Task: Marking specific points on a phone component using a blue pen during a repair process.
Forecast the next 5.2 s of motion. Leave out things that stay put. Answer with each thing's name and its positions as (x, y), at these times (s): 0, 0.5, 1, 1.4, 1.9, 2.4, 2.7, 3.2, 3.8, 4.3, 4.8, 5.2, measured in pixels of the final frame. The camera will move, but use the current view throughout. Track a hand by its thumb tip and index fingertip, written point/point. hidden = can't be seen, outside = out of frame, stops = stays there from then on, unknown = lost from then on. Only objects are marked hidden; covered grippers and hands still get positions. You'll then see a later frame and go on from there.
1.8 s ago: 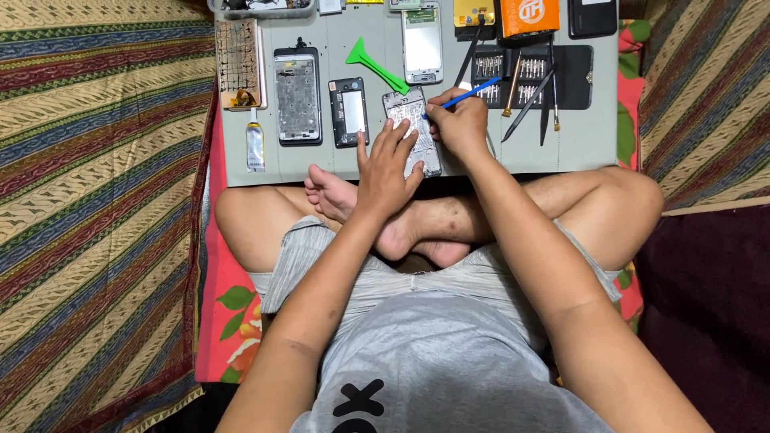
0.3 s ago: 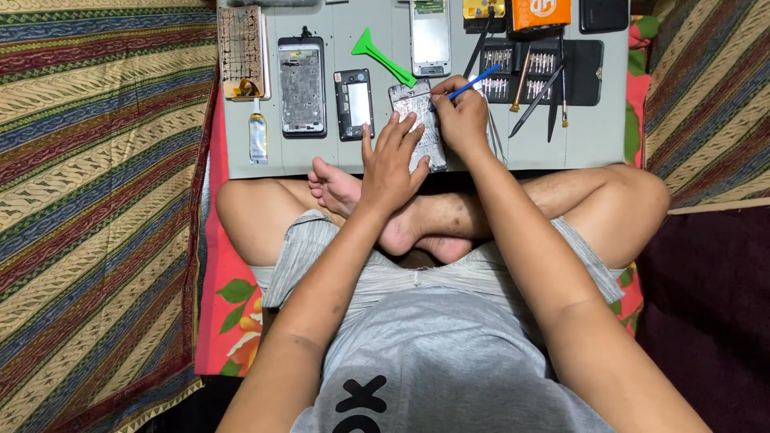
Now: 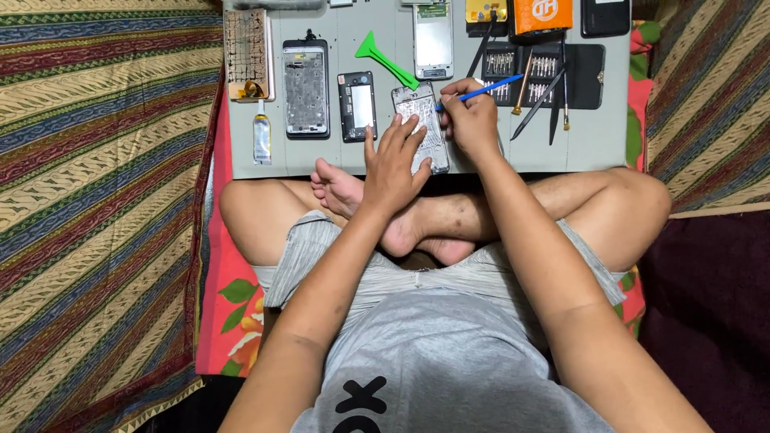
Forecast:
blue pen-like pry tool: (480, 91) (475, 94) (469, 98) (478, 90) (478, 98) (473, 104) (468, 100) (467, 101) (474, 104) (471, 104) (472, 104) (465, 104)
left hand: (427, 161)/(422, 129) (429, 158)/(424, 130) (428, 159)/(423, 130) (427, 158)/(422, 130) (426, 158)/(422, 127) (424, 157)/(422, 128) (422, 157)/(419, 127) (423, 158)/(421, 126) (281, 199)/(250, 184) (279, 283)/(281, 284) (277, 316)/(269, 309) (332, 236)/(328, 226)
right hand: (447, 98)/(442, 95) (440, 102)/(434, 99) (437, 107)/(433, 104) (442, 99)/(438, 98) (442, 101)/(438, 101) (443, 107)/(439, 105) (441, 108)/(439, 107) (440, 108)/(438, 107) (445, 110)/(443, 111) (445, 111)/(442, 113) (446, 110)/(445, 109) (438, 110)/(441, 111)

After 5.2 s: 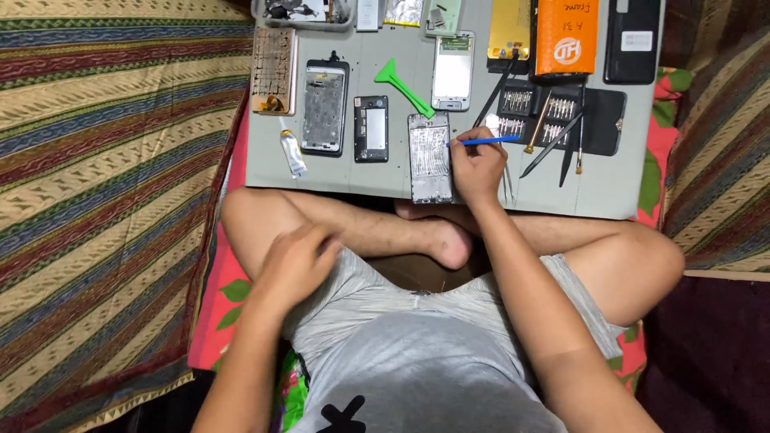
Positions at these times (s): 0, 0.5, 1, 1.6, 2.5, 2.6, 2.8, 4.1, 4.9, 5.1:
left hand: (336, 247)/(334, 236) (434, 172)/(434, 146) stops

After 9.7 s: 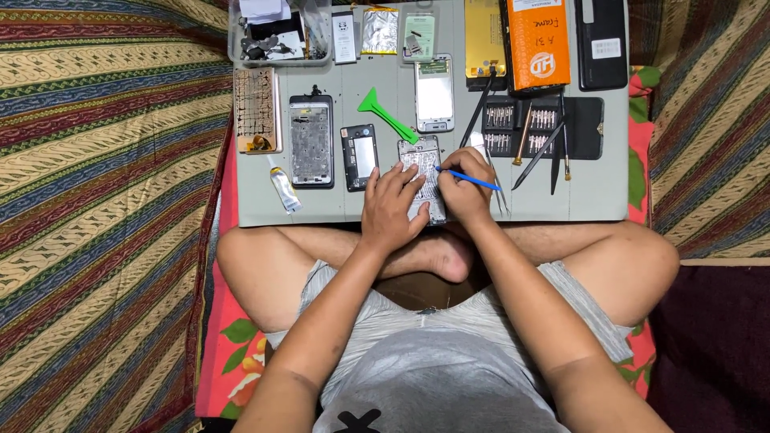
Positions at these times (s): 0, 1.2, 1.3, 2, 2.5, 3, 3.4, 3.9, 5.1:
blue pen-like pry tool: (469, 179) (471, 149) (471, 150) (475, 139) (470, 140) (466, 143) stops
right hand: (448, 170)/(444, 170) (453, 155)/(455, 151) (454, 155)/(455, 151) (456, 152)/(454, 147) (452, 153)/(447, 150) (448, 155)/(443, 153) stops

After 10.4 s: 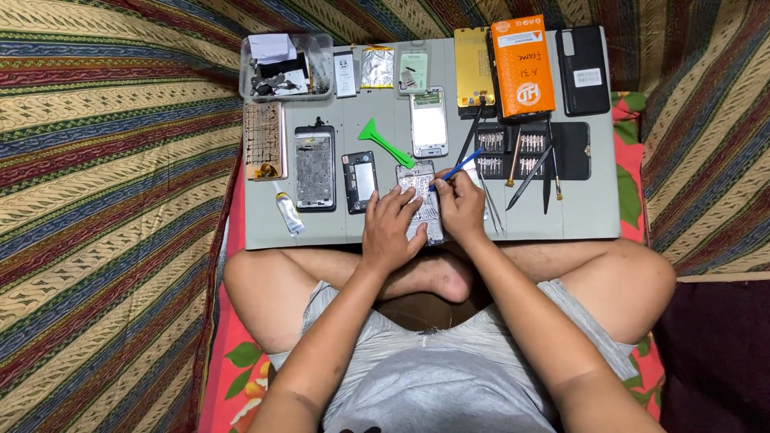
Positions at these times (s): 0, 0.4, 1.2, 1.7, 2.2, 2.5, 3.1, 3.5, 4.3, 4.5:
blue pen-like pry tool: (457, 168) (457, 168) (457, 166) (454, 166) (455, 166) (451, 165) (453, 166) (463, 163) (474, 164) (474, 163)
left hand: (426, 224)/(421, 201) (425, 224)/(420, 200) (425, 223)/(420, 199) (425, 223)/(420, 199) (425, 222)/(420, 198) (425, 222)/(420, 198) (425, 221)/(420, 199) (424, 222)/(419, 200) (432, 192)/(429, 191) (434, 189)/(428, 188)
right hand: (440, 178)/(437, 179) (441, 177)/(438, 177) (442, 175)/(439, 175) (439, 178)/(435, 178) (441, 175)/(437, 175) (436, 178)/(433, 179) (439, 177)/(436, 177) (447, 173)/(443, 173) (455, 173)/(453, 170) (454, 173)/(452, 170)

